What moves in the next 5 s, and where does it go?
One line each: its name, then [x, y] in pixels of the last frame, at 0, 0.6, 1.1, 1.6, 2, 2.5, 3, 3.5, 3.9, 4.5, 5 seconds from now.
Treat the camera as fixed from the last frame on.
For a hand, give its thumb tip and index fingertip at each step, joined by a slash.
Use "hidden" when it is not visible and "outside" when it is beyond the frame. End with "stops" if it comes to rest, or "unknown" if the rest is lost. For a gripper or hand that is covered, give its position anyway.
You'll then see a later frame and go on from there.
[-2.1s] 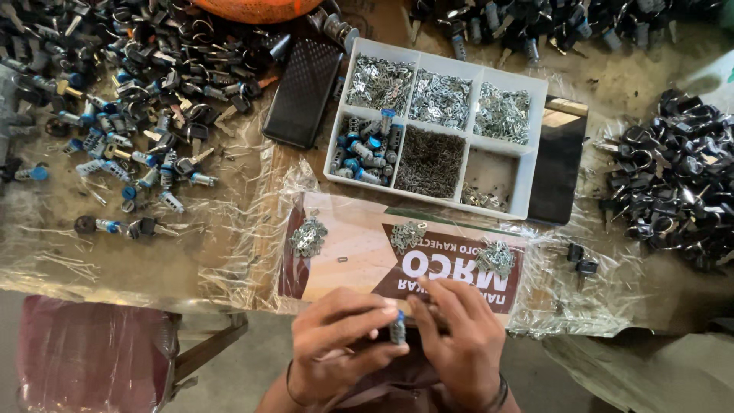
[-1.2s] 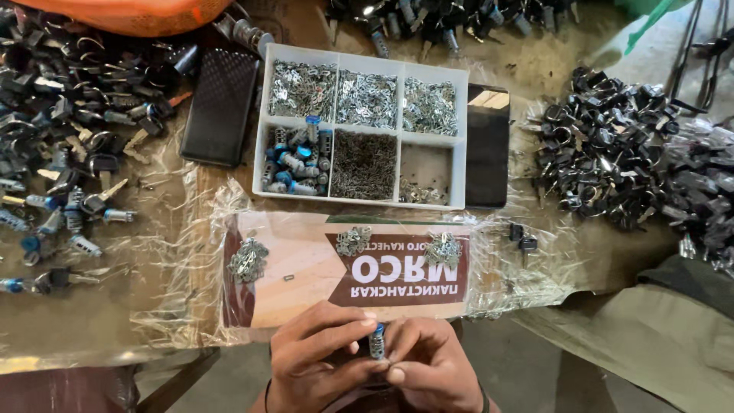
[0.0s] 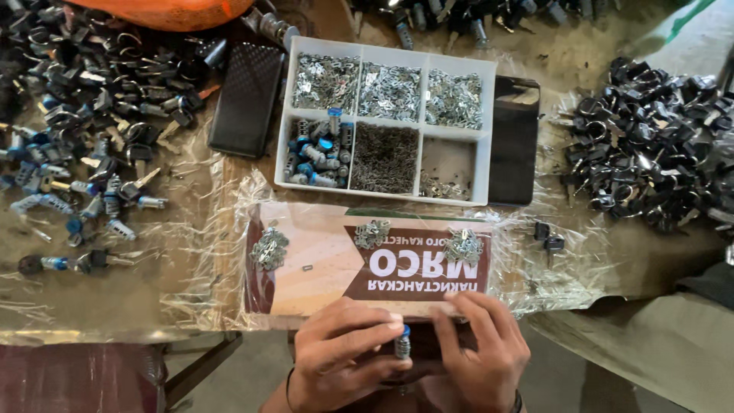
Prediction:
blue-capped lock cylinder: [403, 342] [409, 331] [416, 329] [419, 331] [421, 335] [419, 346] [417, 346] [427, 352] [425, 350] [433, 351] [449, 356]
left hand: [407, 363]/[397, 325] [411, 353]/[403, 313] [418, 352]/[410, 310] [423, 352]/[413, 312] [424, 358]/[416, 315] [424, 369]/[415, 329] [422, 370]/[411, 328] [429, 374]/[421, 335] [425, 373]/[419, 334] [432, 372]/[429, 333] [452, 374]/[456, 334]
right hand: [435, 314]/[449, 298] [436, 313]/[477, 272] [425, 319]/[466, 267] [429, 323]/[465, 275] [436, 320]/[459, 290] [418, 319]/[450, 272] [422, 323]/[456, 276] [448, 352]/[450, 344] [452, 356]/[459, 353] [429, 369]/[449, 356] [453, 358]/[453, 332]

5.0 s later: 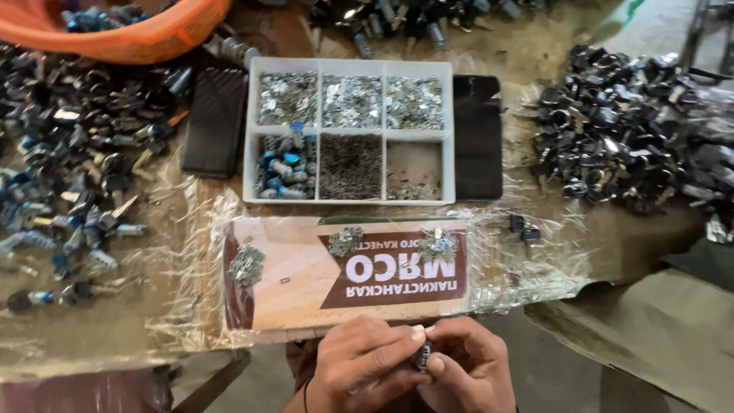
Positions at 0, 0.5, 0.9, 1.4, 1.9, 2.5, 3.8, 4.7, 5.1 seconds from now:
blue-capped lock cylinder: [423, 356] [422, 315] [416, 308] [401, 325] [403, 333] [400, 337] hidden hidden hidden
blue-capped lock cylinder: [298, 134] [298, 134] [298, 134] [298, 134] [298, 134] [298, 134] [298, 134] [372, 260] [388, 232]
pair of black-headed keys: [525, 231] [529, 228] [492, 304] [453, 318] [429, 326] [432, 328] hidden hidden hidden
left hand: [422, 373]/[419, 333] [411, 324]/[420, 306] [416, 320]/[419, 299] [399, 331]/[404, 319] [404, 338]/[401, 325] [405, 355]/[389, 335] [248, 253]/[184, 218] [360, 274]/[360, 242] [373, 235]/[368, 201]
right hand: [432, 358]/[432, 331] [528, 232]/[547, 211] [504, 306]/[512, 287] [454, 323]/[462, 302] [426, 333]/[436, 313] [426, 339]/[422, 326] [407, 324]/[407, 315] [389, 257]/[387, 240] [381, 246]/[396, 240]

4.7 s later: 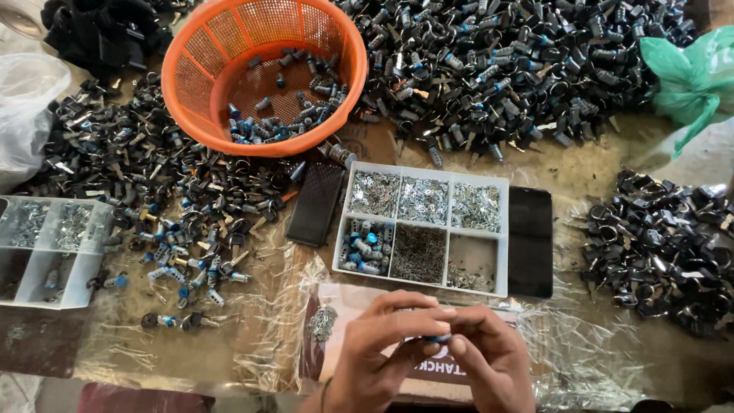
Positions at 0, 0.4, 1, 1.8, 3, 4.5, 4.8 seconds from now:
blue-capped lock cylinder: [436, 338] [451, 316] [403, 254] [401, 253] [406, 260] [405, 256] [400, 254]
left hand: [435, 350]/[442, 327] [444, 320]/[446, 295] [402, 265]/[393, 234] [401, 259]/[386, 231] [406, 264]/[393, 237] [402, 271]/[383, 243] [399, 266]/[378, 240]
right hand: [450, 338]/[449, 323] [444, 327]/[458, 325] [415, 236]/[416, 227] [415, 248]/[417, 248] [415, 253]/[416, 253] [414, 236]/[419, 234] [421, 244]/[419, 247]

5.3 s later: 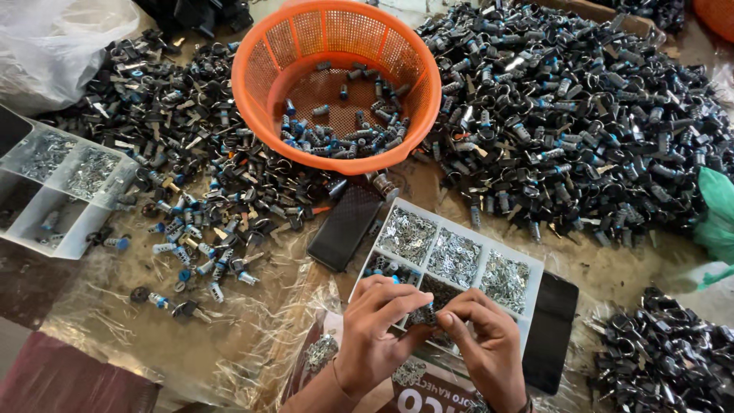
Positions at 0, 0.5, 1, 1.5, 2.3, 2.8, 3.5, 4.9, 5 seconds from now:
right hand: [441, 316]/[441, 319] [439, 304]/[440, 301] [437, 304]/[445, 302] [444, 322]/[445, 322] [437, 321]/[442, 314] [448, 308]/[450, 303] [435, 319]/[438, 311] [438, 308]/[450, 291] [436, 309]/[440, 293]

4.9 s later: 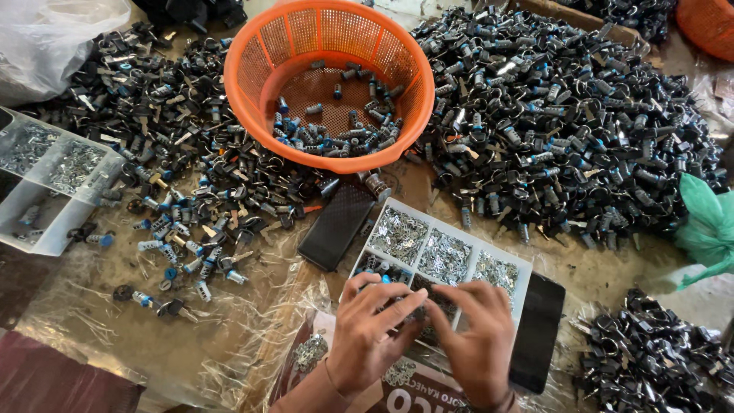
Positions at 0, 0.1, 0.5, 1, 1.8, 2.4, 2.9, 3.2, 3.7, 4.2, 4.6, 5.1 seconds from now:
blue-capped lock cylinder: [419, 311] [419, 312] [417, 310] [415, 311] [426, 313] [430, 315] [434, 369] outside outside outside outside outside
pair of black-headed keys: hidden hidden hidden hidden hidden [653, 349] outside outside outside outside outside outside
left hand: [418, 323]/[421, 294] [416, 323]/[420, 291] [415, 325]/[417, 294] [414, 325]/[416, 294] [431, 327]/[433, 305] [434, 326]/[429, 295] [442, 380]/[435, 351] outside outside outside outside outside
right hand: [429, 309]/[440, 291] [427, 309]/[431, 294] [432, 312]/[433, 306] [436, 318]/[439, 306] [509, 321]/[526, 306] [655, 340]/[665, 336] outside outside outside outside outside outside

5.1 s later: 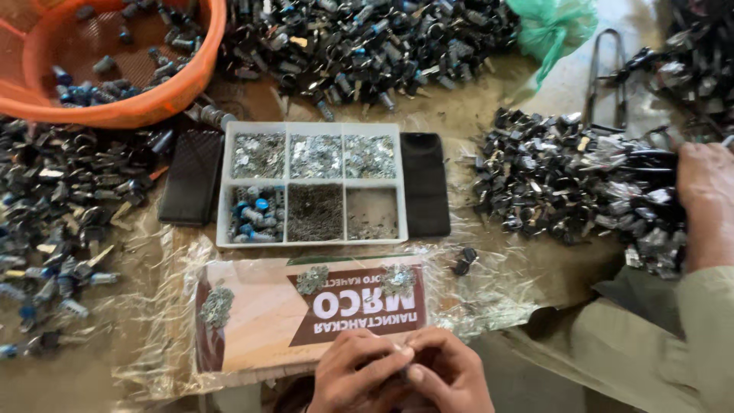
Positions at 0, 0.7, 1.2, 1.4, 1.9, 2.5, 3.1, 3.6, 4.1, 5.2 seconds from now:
blue-capped lock cylinder: [322, 347] [258, 364] [301, 365] [314, 372] [326, 372] [291, 362] [305, 360] [344, 367] [343, 368] [351, 365]
left hand: [415, 377]/[406, 352] [280, 370]/[246, 347] [317, 379]/[289, 347] [327, 389]/[303, 356] [328, 383]/[313, 356] [305, 382]/[280, 352] [317, 376]/[292, 346] [353, 387]/[336, 351] [351, 387]/[336, 350] [362, 384]/[344, 347]
right hand: [415, 366]/[417, 344] [300, 359]/[314, 292] [351, 365]/[355, 355] [343, 373]/[351, 365] [344, 365]/[342, 362] [302, 328]/[307, 294] [334, 363]/[333, 326] [375, 364]/[378, 358] [358, 367]/[362, 357] [389, 360]/[392, 352]

